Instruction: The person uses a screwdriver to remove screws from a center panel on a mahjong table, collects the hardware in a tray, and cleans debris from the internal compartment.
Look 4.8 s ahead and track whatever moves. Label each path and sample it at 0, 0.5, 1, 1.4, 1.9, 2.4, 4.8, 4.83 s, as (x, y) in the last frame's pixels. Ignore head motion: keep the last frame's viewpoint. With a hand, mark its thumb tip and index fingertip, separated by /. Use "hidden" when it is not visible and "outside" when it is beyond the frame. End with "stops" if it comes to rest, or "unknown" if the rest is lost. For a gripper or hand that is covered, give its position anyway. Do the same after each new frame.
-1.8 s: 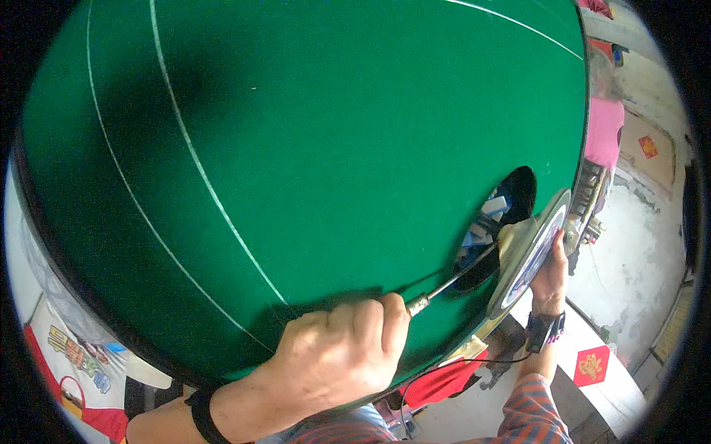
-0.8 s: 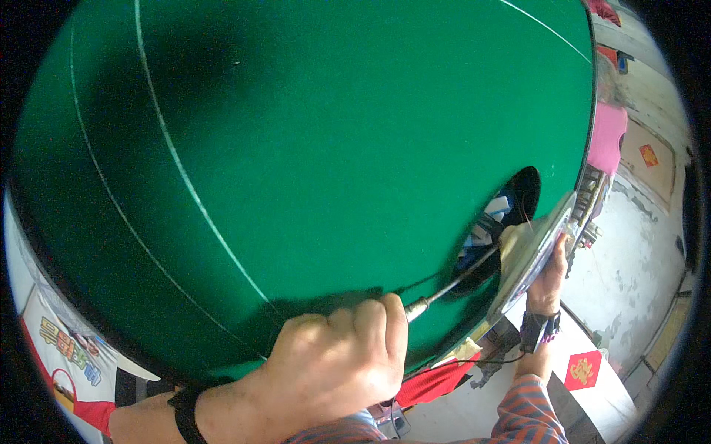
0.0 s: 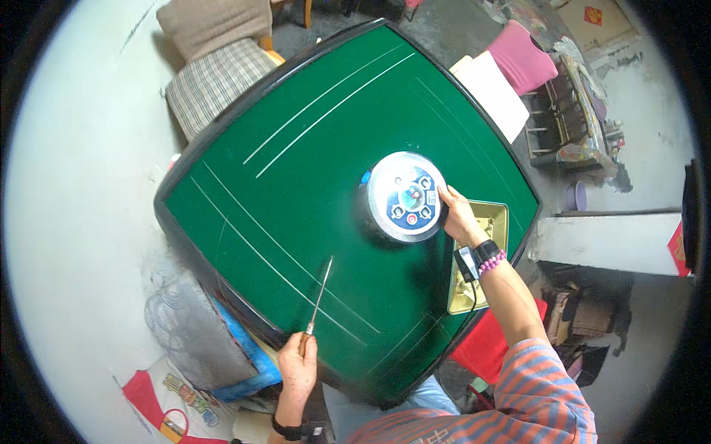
wooden-handled screwdriver: (312, 322) (330, 343) (351, 360) (346, 372) (360, 350) (363, 320) (361, 304) (361, 303)
gold metal tray of screws: (480, 255) (480, 255) (480, 255) (480, 255) (480, 255) (468, 249) (486, 206) (485, 206)
left hand: (311, 338)/(308, 337) (329, 364)/(333, 364) (351, 377)/(356, 378) (349, 387)/(354, 388) (357, 372)/(362, 371) (359, 339)/(352, 333) (366, 314)/(360, 321) (366, 313)/(360, 321)
right hand: (437, 183)/(429, 181) (417, 203)/(411, 203) (406, 214)/(410, 218) (403, 215)/(407, 219) (403, 219)/(404, 223) (490, 268)/(494, 263) (502, 237)/(502, 231) (501, 236)/(500, 231)

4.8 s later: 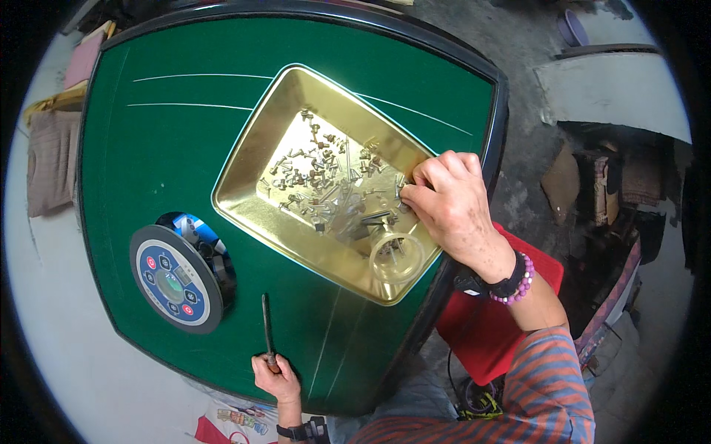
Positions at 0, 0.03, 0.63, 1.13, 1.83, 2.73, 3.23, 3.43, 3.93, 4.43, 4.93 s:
wooden-handled screwdriver: (270, 344) (269, 344) (282, 356) (291, 428) outside outside outside (366, 443) (335, 373) (316, 353) (305, 356)
gold metal tray of screws: (328, 183) (327, 183) (344, 191) (344, 191) (344, 191) (344, 191) (344, 191) (344, 191) (344, 191) (320, 150) (297, 136)
small screw: hidden hidden hidden outside hidden outside outside (298, 417) (272, 348) (256, 330) (229, 320)
left hand: (276, 354)/(273, 363) (276, 354)/(273, 363) (311, 378)/(316, 376) outside/(319, 441) outside outside outside/(290, 439) (287, 415)/(292, 409) (261, 340)/(267, 338) (243, 322)/(247, 322) (223, 318)/(225, 312)
right hand: (421, 203)/(416, 192) (420, 202)/(413, 192) (392, 391)/(384, 386) outside outside outside outside outside/(376, 441) (355, 375)/(343, 357) (392, 215)/(369, 210) (353, 380)/(354, 345)

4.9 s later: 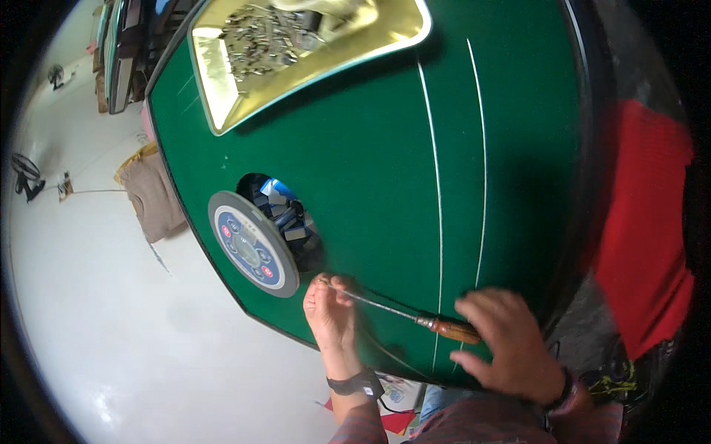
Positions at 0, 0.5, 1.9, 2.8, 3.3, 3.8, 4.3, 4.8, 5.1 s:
wooden-handled screwdriver: (417, 320) (399, 326) (415, 287) (376, 245) (371, 212) (363, 206) (361, 204) (362, 190) (366, 197)
small screw: (325, 282) (295, 282) (295, 258) (279, 276) (272, 284) (280, 258) (281, 260) hidden hidden
left hand: (318, 281)/(323, 275) (286, 284)/(295, 276) (291, 264)/(297, 257) (274, 283)/(272, 271) (277, 292)/(273, 280) (280, 263)/(272, 253) (282, 269)/(270, 256) (275, 269)/(276, 243) (281, 261)/(289, 236)
right hand: (459, 356)/(463, 307) (460, 348)/(451, 332) (482, 307)/(481, 283) (449, 259)/(429, 242) (458, 226)/(433, 202) (447, 214)/(424, 192) (449, 208)/(422, 181) (453, 190)/(426, 159) (446, 183)/(423, 149)

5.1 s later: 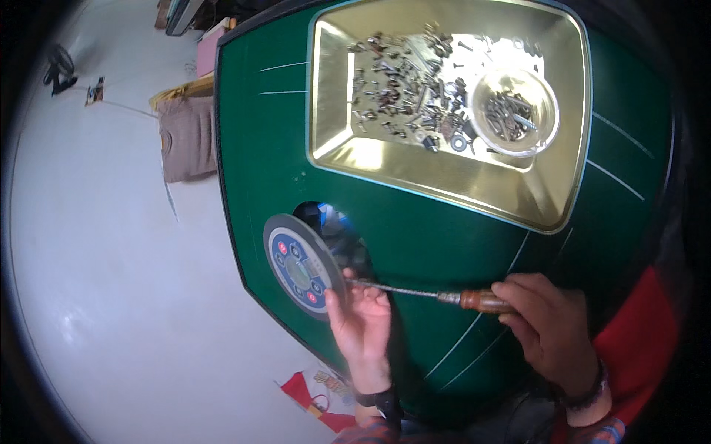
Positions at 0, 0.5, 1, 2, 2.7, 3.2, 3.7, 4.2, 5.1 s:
wooden-handled screwdriver: (442, 296) (459, 272) (460, 264) (454, 271) (466, 257) (458, 266) (456, 267) (455, 273) (445, 278)
round mahjong control panel: (300, 268) (307, 265) (312, 262) (312, 266) (319, 260) (316, 263) stops
left hand: (325, 292)/(340, 270) (341, 282)/(353, 259) (350, 279)/(359, 255) (350, 281)/(356, 259) (359, 275)/(363, 253) (356, 276)/(362, 254) stops
right hand: (503, 313)/(502, 285) (514, 282)/(518, 266) (519, 260)/(529, 268) (512, 262)/(512, 255) (517, 250)/(519, 252) (498, 256)/(499, 271) (485, 273)/(483, 271) (477, 285)/(486, 281) (476, 294)/(464, 272)

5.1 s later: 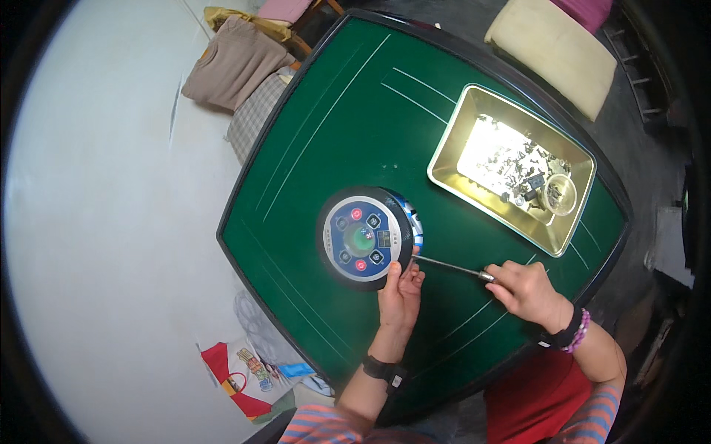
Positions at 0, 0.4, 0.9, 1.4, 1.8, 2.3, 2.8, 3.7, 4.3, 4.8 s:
wooden-handled screwdriver: (475, 273) (474, 272) (477, 272) (475, 282) (471, 279) (469, 279) (468, 279) (466, 293) (469, 332) (453, 354)
left hand: (393, 260)/(401, 246) (390, 261)/(397, 246) (390, 262)/(397, 247) (394, 263)/(398, 248) (391, 262)/(400, 247) (389, 262)/(397, 245) (388, 263)/(396, 246) (383, 263)/(392, 245) (378, 284)/(388, 272) (361, 278)/(362, 254)
right hand: (492, 288)/(490, 271) (493, 284)/(494, 269) (492, 284)/(492, 267) (489, 301)/(490, 282) (489, 286)/(480, 285) (483, 287)/(484, 283) (478, 290)/(484, 291) (479, 301)/(470, 313) (475, 361)/(479, 345) (466, 368)/(463, 349)

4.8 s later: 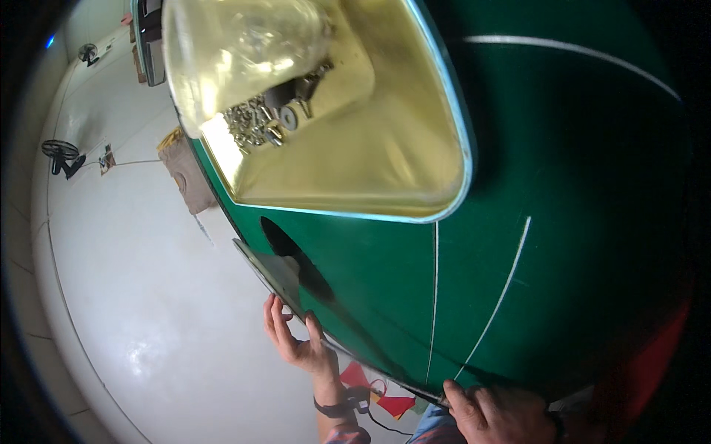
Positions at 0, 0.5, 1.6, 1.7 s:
round mahjong control panel: (268, 279) (262, 284) outside outside
left hand: (308, 313)/(279, 298) (310, 313)/(282, 299) (420, 361)/(405, 343) (421, 361)/(406, 342)
right hand: (466, 410)/(450, 386) (467, 397)/(465, 381) unknown

